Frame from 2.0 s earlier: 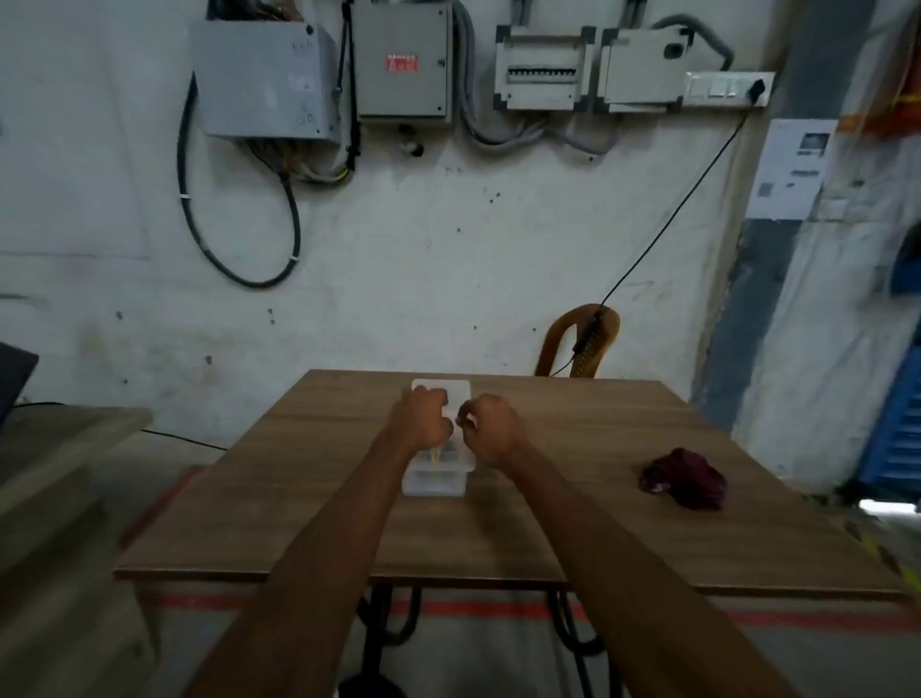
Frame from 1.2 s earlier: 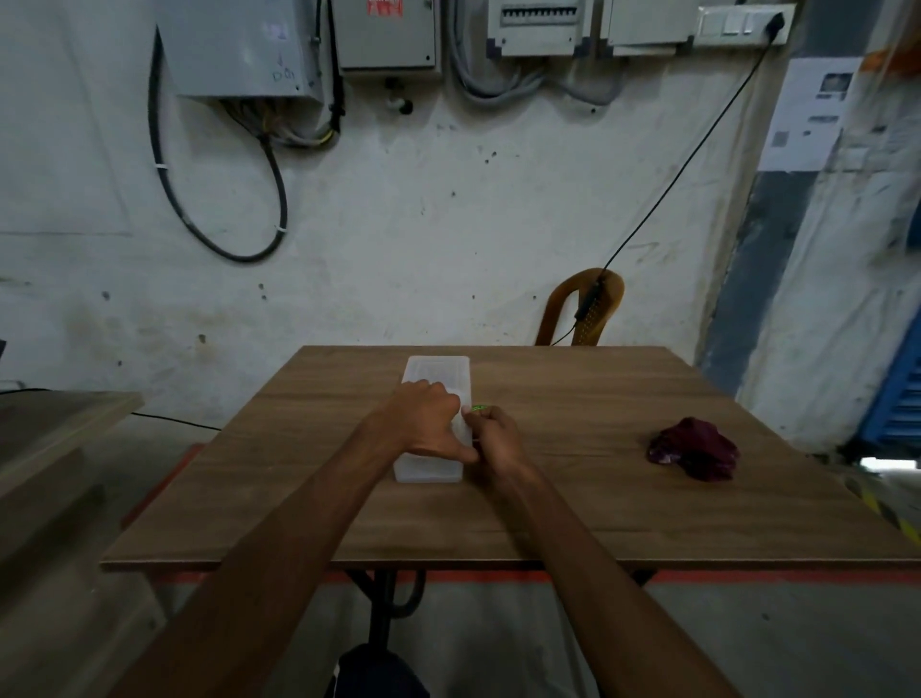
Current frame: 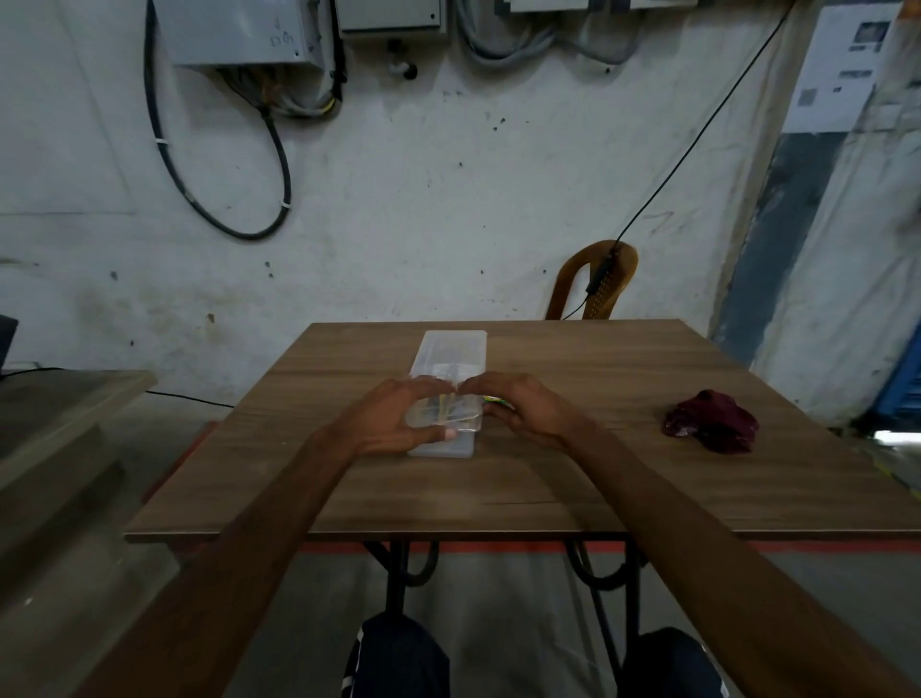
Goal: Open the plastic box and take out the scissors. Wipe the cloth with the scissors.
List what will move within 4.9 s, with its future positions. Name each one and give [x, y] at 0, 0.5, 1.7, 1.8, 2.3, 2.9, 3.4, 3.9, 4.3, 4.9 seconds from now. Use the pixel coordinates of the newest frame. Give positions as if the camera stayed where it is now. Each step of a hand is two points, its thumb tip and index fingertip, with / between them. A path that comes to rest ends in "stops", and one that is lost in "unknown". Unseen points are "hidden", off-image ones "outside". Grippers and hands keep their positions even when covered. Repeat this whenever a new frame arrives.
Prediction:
clear plastic lid: [449, 374] [443, 368] [373, 397] [376, 399] [335, 407] stops
clear plastic box: [446, 412] [444, 402] [444, 396] [443, 396] [444, 395] [443, 388] [434, 390] [407, 397] stops
yellow and grey scissors: hidden hidden [443, 390] [443, 390] [443, 390] [451, 414] [439, 397] [454, 323] [505, 304] [513, 312]
left hand: [456, 431]/[453, 383] [463, 400]/[458, 367] [357, 427]/[339, 431] [360, 426]/[333, 425] [405, 358]/[404, 361] [460, 401]/[455, 386] [455, 378]/[436, 362] [465, 310]/[453, 324] [491, 319]/[489, 321] [519, 325]/[521, 320]
right hand: [481, 402]/[460, 385] [469, 394]/[461, 378] [467, 396]/[454, 389] [464, 395]/[464, 381] [468, 395]/[464, 376] [465, 392]/[465, 368] [459, 391]/[466, 370] [457, 347]/[455, 352] [503, 330]/[499, 330] [522, 340]/[518, 345]

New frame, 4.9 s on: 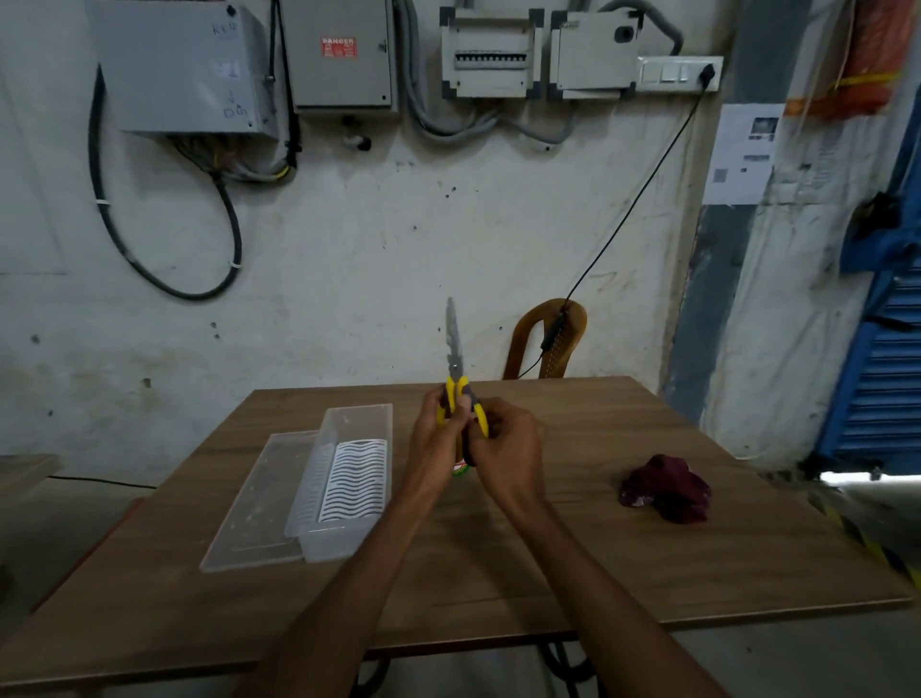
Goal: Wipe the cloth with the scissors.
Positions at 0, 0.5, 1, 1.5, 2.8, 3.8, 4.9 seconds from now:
yellow and grey scissors: [458, 384] [441, 382] [459, 378] [478, 398] [463, 414] [483, 427] [470, 429]
maroon cloth: [666, 488] [666, 488] [666, 488] [666, 488] [666, 488] [641, 487] [540, 470]
left hand: [465, 398]/[468, 392] [433, 388]/[488, 369] [460, 392]/[462, 390] [452, 416]/[452, 418] [385, 391]/[403, 397] [407, 399]/[420, 406] [391, 404]/[406, 413]
right hand: [468, 414]/[464, 420] [437, 439]/[444, 411] [467, 413]/[465, 411] [484, 435]/[480, 433] [503, 458]/[513, 430] [643, 478]/[631, 472] [557, 438]/[556, 432]

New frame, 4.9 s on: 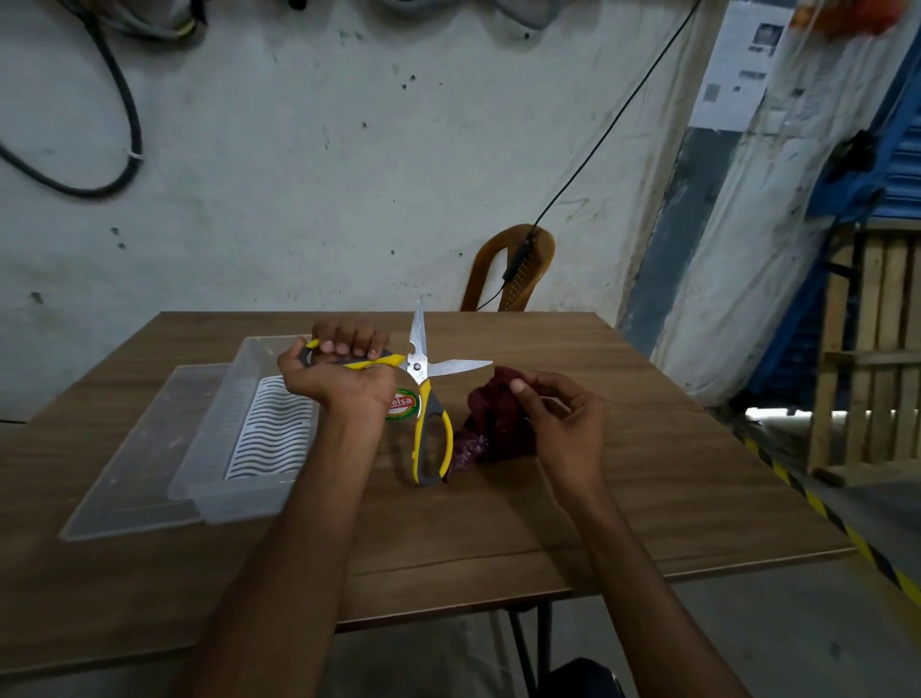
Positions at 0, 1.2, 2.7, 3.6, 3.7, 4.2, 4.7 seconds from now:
maroon cloth: [497, 419] [513, 453] [456, 433] [520, 465] [459, 429] [449, 429] [472, 421]
right hand: [518, 383]/[517, 375] [450, 372]/[446, 368] [475, 365]/[468, 367] [449, 370]/[439, 382] [484, 361]/[473, 362] [467, 370]/[457, 371] [504, 362]/[494, 360]

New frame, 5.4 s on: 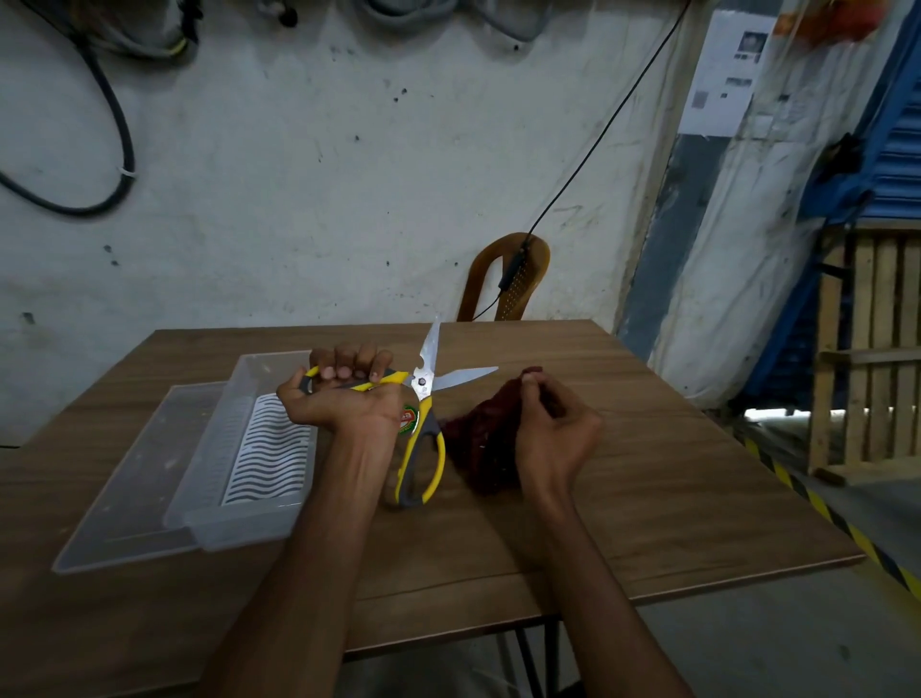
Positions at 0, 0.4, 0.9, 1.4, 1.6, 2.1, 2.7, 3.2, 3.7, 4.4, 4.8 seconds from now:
maroon cloth: [489, 436] [460, 446] [451, 446] [527, 486] [460, 440] [457, 445] [460, 444] [526, 488] [479, 429] [474, 456] [534, 466]
right hand: [529, 380]/[532, 366] [477, 383]/[464, 386] [457, 382]/[446, 383] [447, 396]/[437, 401] [477, 383]/[474, 370] [472, 387]/[464, 380] [476, 385]/[468, 381] [451, 398]/[441, 402] [503, 358]/[504, 341] [505, 382]/[502, 369] [450, 397]/[440, 395]

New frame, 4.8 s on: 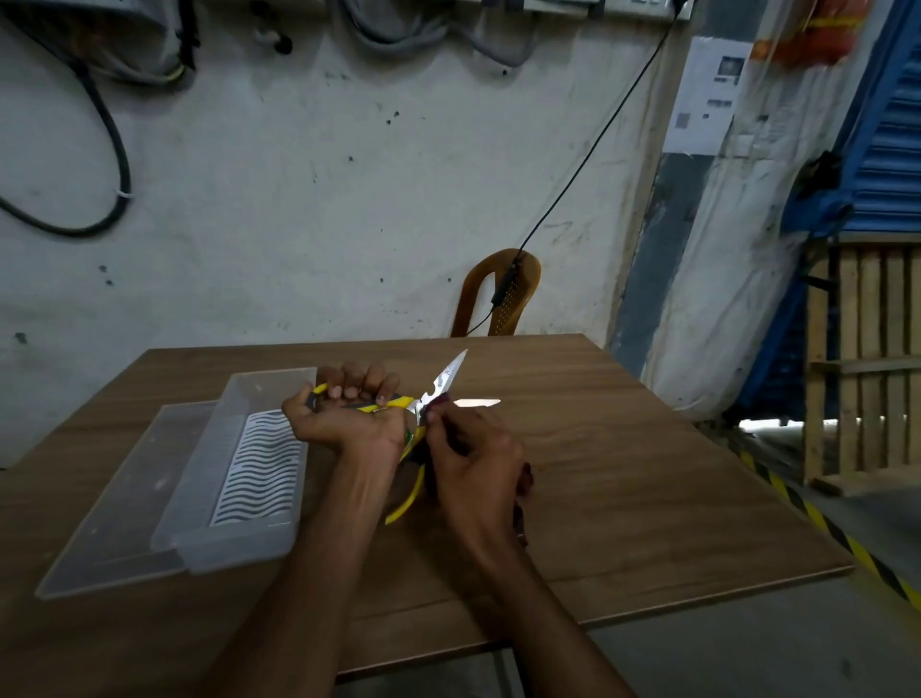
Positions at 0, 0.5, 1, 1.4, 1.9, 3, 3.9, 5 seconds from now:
maroon cloth: [522, 481] [460, 460] [498, 461] [502, 473] [450, 465] [443, 479] [428, 489] [503, 484]
right hand: [439, 414]/[429, 411] [475, 386]/[468, 374] [526, 388]/[527, 372] [437, 388]/[426, 390] [457, 395]/[452, 381] [440, 424]/[429, 415] [432, 441]/[409, 434] [537, 430]/[537, 409]

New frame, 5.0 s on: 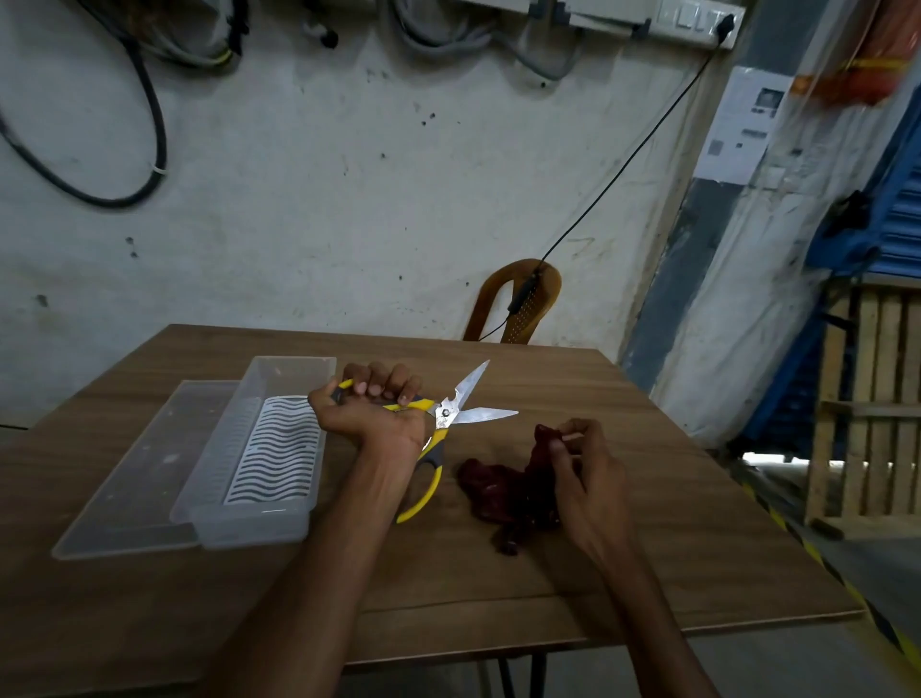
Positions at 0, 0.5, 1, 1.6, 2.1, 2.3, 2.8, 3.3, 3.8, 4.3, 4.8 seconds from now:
maroon cloth: [517, 491] [498, 490] [516, 461] [458, 437] [484, 421] [470, 428] [481, 420] [461, 434] [467, 453] [466, 426] [462, 411]
right hand: [555, 441]/[557, 420] [498, 477]/[501, 462] [535, 427]/[531, 407] [468, 400]/[461, 383] [496, 366]/[497, 352] [482, 378]/[479, 361] [489, 356]/[485, 338] [462, 368]/[456, 353] [474, 387]/[454, 366] [476, 367]/[458, 344] [472, 342]/[456, 324]

